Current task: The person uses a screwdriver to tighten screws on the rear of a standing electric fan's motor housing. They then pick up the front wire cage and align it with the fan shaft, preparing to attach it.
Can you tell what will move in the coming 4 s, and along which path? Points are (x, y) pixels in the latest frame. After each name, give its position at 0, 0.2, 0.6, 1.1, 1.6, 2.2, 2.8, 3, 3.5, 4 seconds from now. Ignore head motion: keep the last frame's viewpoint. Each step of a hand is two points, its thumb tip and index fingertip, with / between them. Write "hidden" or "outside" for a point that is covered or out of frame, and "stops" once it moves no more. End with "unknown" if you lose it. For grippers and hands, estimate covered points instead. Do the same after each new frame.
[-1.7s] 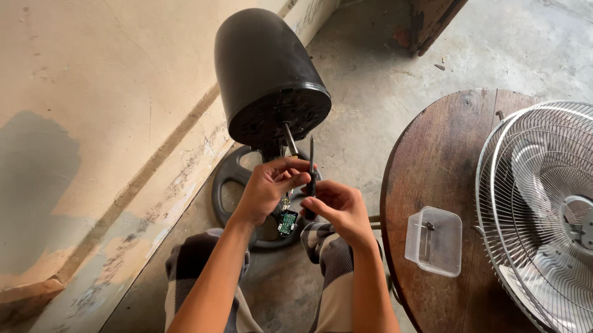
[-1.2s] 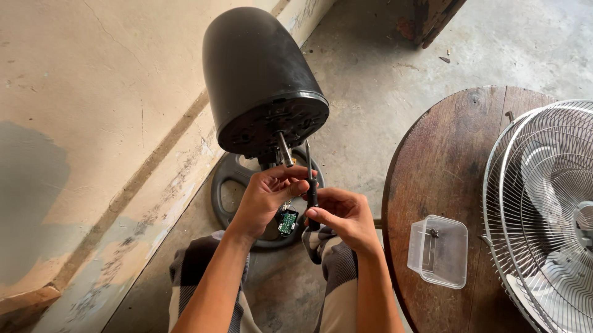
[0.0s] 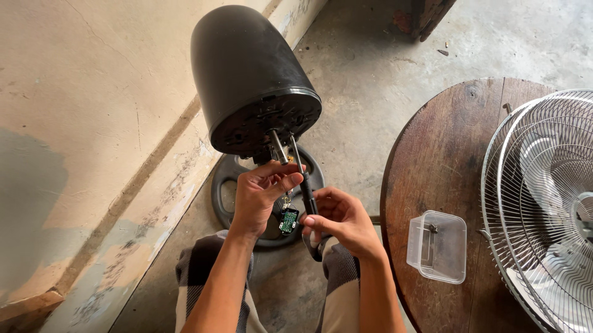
black-handled screwdriver: (308, 194) (309, 195) (313, 190) (313, 191) (313, 190) (298, 202) stops
left hand: (299, 179)/(299, 168) (301, 179)/(300, 168) (305, 182)/(319, 171) (275, 170)/(299, 169) (271, 159)/(283, 157) (260, 170)/(274, 176) (289, 190)/(297, 190) (289, 189)/(295, 187) (290, 186)/(306, 184) (292, 192)/(301, 190)
right hand: (309, 217)/(309, 202) (309, 224)/(316, 204) (323, 211)/(314, 204) (327, 208)/(309, 203) (327, 206)/(310, 203) (310, 216)/(292, 215) (315, 211)/(292, 217) (303, 225)/(308, 231) (301, 229)/(310, 234) (307, 224)/(302, 233)

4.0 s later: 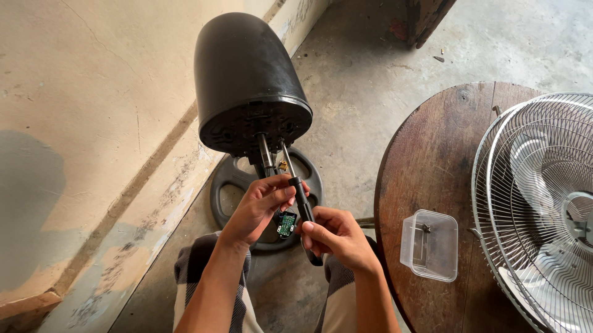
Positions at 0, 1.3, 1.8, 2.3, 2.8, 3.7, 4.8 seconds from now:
left hand: (291, 190)/(300, 189) (292, 188)/(299, 184) (290, 188)/(296, 181) (259, 165)/(279, 171) (253, 165)/(264, 171) (258, 166)/(275, 169) (246, 137)/(242, 147)
right hand: (305, 222)/(301, 231) (310, 216)/(304, 233) (306, 220)/(302, 234) (310, 219)/(309, 236) (299, 223)/(296, 243) (304, 220)/(292, 240) (299, 218)/(300, 212)

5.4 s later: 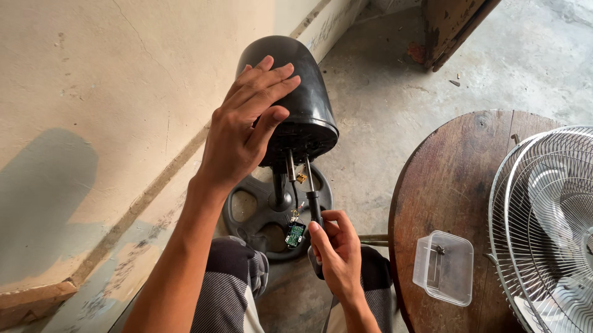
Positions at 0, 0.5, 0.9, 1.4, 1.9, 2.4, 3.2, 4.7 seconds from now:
left hand: (288, 110)/(298, 83) (284, 90)/(292, 88) (282, 89)/(290, 90) (280, 89)/(290, 90) (280, 89)/(289, 90) (282, 89)/(289, 90) (285, 96)/(292, 94) (276, 108)/(280, 92)
right hand: (313, 224)/(313, 222) (312, 224)/(313, 221) (314, 222)/(314, 213) (315, 221)/(309, 209) (323, 218)/(307, 216) (326, 216)/(306, 225) (319, 212)/(323, 210) (323, 206)/(312, 214)

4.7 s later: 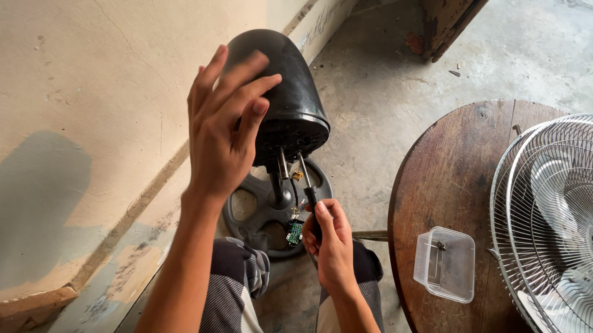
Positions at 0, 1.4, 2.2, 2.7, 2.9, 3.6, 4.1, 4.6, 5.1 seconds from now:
left hand: (266, 107)/(271, 90) (307, 196)/(310, 190) (300, 192)/(315, 196) (310, 193)/(311, 189) (295, 186)/(301, 182) (283, 174)/(264, 179) (247, 121)/(237, 143) (270, 63)/(291, 76) (297, 72)/(292, 82)
right hand: (321, 205)/(310, 212) (309, 221)/(313, 211) (324, 214)/(308, 214) (315, 225)/(325, 212) (318, 219)/(326, 210) (313, 216)/(305, 221) (313, 210)/(298, 218) (316, 204)/(304, 206) (303, 204)/(304, 205)

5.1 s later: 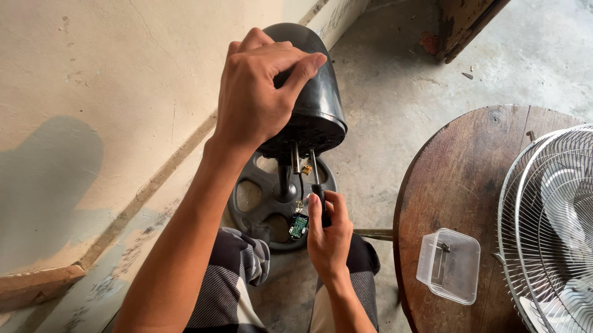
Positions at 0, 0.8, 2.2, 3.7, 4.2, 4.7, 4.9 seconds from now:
black-handled screwdriver: (321, 199) (313, 199) (317, 200) (317, 200) (316, 200) (327, 191) (322, 184)
left hand: (323, 62)/(315, 72) (321, 59)/(310, 76) (318, 59)/(305, 78) (318, 66)/(311, 80) (326, 144)/(314, 88) (329, 130)/(319, 78) (332, 126)/(322, 75)
right hand: (314, 198)/(314, 198) (321, 193)/(303, 203) (325, 193)/(312, 189) (330, 190)/(307, 198) (329, 193)/(300, 195) (322, 190)/(329, 182) (324, 187)/(321, 183)

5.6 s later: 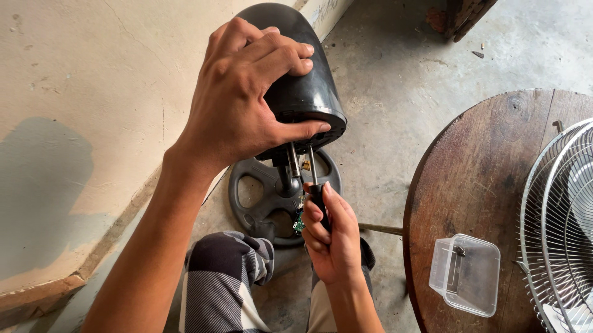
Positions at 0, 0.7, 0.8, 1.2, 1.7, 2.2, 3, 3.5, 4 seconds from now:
left hand: (322, 127)/(303, 75) (322, 131)/(303, 72) (323, 131)/(301, 72) (323, 130)/(301, 74) (323, 131)/(301, 76) (324, 132)/(301, 77) (323, 135)/(301, 78) (325, 135)/(304, 76) (312, 145)/(315, 76)
right hand: (332, 188)/(307, 190) (314, 197)/(325, 188) (316, 195)/(325, 183) (318, 195)/(318, 185) (330, 190)/(307, 190) (327, 189)/(301, 193) (327, 186)/(297, 191) (309, 196)/(318, 185) (317, 193)/(318, 185)

